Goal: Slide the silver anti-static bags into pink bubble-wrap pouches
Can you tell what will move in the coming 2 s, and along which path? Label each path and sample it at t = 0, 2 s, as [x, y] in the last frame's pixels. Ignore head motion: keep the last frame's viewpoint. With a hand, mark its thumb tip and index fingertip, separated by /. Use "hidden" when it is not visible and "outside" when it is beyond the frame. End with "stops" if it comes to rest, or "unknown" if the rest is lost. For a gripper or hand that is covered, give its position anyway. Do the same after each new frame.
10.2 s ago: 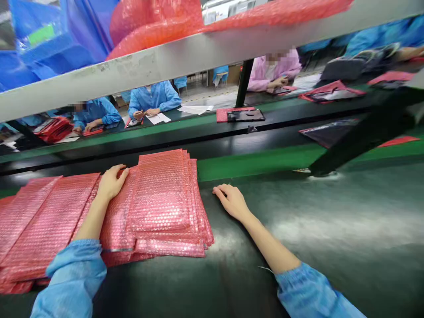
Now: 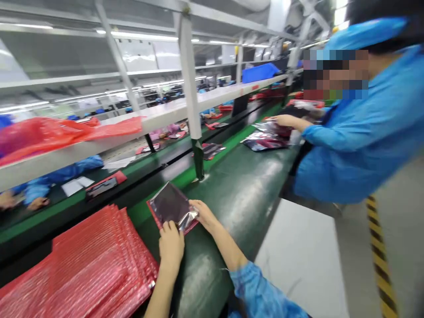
silver anti-static bag: [173, 206] [224, 248]
pink bubble-wrap pouch: [158, 217] [175, 212]
left hand: [179, 230]/[176, 225] [183, 235]/[185, 231]
right hand: [190, 199]/[192, 204] [241, 226]/[243, 246]

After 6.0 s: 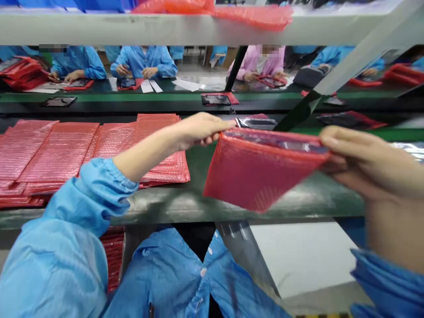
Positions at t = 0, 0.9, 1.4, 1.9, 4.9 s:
pink bubble-wrap pouch: [262, 170] [205, 157] stops
silver anti-static bag: [256, 123] [256, 123] [249, 129] [229, 115] hidden
pink bubble-wrap pouch: [255, 116] [255, 116] [242, 118] [237, 105] [277, 169]
left hand: [241, 123]/[221, 133] [199, 195]/[202, 193] unknown
right hand: [318, 139]/[330, 151] [235, 170]/[233, 166] [269, 120]/[279, 126] [250, 105]/[252, 112] unknown

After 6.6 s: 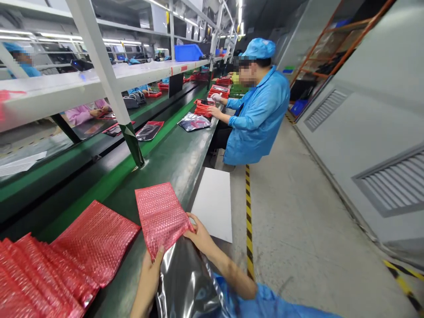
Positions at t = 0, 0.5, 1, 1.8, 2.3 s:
silver anti-static bag: [185, 283] [188, 292] [190, 302] outside hidden
pink bubble-wrap pouch: [162, 216] [170, 222] [171, 230] [186, 284] outside
left hand: [160, 244]/[159, 240] [157, 259]/[151, 259] [157, 277]/[157, 279] outside outside
right hand: [184, 235]/[185, 215] [197, 234]/[197, 235] [204, 251]/[206, 257] outside [276, 298]/[284, 305]

